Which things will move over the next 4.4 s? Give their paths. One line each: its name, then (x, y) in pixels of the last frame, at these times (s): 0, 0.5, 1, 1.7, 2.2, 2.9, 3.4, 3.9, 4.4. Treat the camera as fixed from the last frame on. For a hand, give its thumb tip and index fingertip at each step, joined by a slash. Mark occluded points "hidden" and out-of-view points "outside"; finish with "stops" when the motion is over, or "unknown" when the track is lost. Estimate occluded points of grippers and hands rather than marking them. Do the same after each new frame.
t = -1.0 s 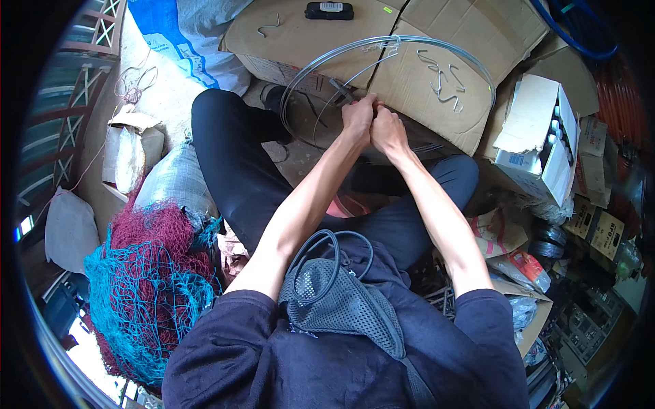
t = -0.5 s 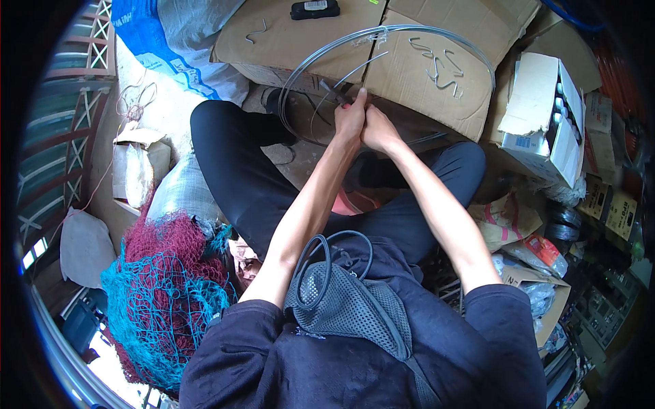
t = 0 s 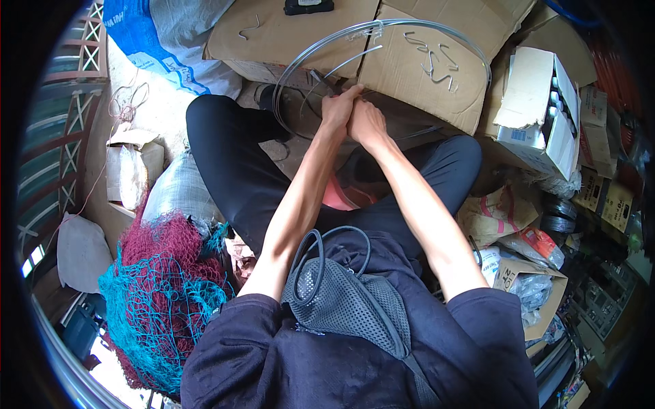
red-handled cutting pliers: (336, 91) (335, 97) (324, 90) (357, 128) (364, 87) (360, 69) (335, 74) (329, 79) (321, 78)
left hand: (365, 83)/(363, 90) (354, 93)/(358, 100) (352, 88)/(353, 93) (310, 52)/(316, 50) (330, 90)/(320, 124) (348, 86)/(343, 95) (354, 80)/(352, 88) (359, 84)/(349, 91) (353, 78)/(346, 88)
right hand: (350, 102)/(356, 94) (353, 114)/(356, 107) (349, 111)/(351, 101) (365, 146)/(369, 132) (367, 110)/(365, 106) (361, 84)/(363, 99) (340, 102)/(346, 97) (329, 96)/(337, 95) (327, 98)/(328, 101)

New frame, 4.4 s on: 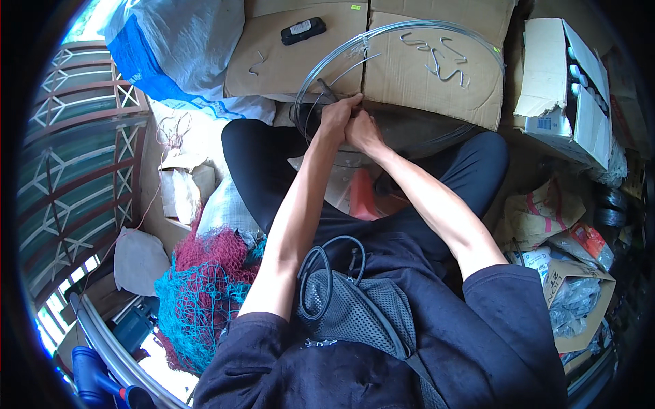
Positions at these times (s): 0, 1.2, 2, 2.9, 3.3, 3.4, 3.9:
red-handled cutting pliers: (334, 98) (345, 106) (335, 106) (315, 113) (318, 133) (320, 133) (334, 149)
short straight piece of metal wire: hidden hidden (352, 74) (387, 84) (370, 108) (372, 103) hidden
left hand: (361, 93)/(360, 103) (355, 97)/(368, 114) (357, 100)/(358, 117) (325, 105)/(332, 119) (338, 132)/(345, 129) (343, 133)/(346, 127) (350, 152)/(356, 149)
right hand: (342, 117)/(346, 118) (364, 136)/(375, 115) (348, 68)/(349, 80) (398, 71)/(385, 83) (370, 101)/(363, 113) (382, 101)/(375, 101) (389, 159)/(380, 149)

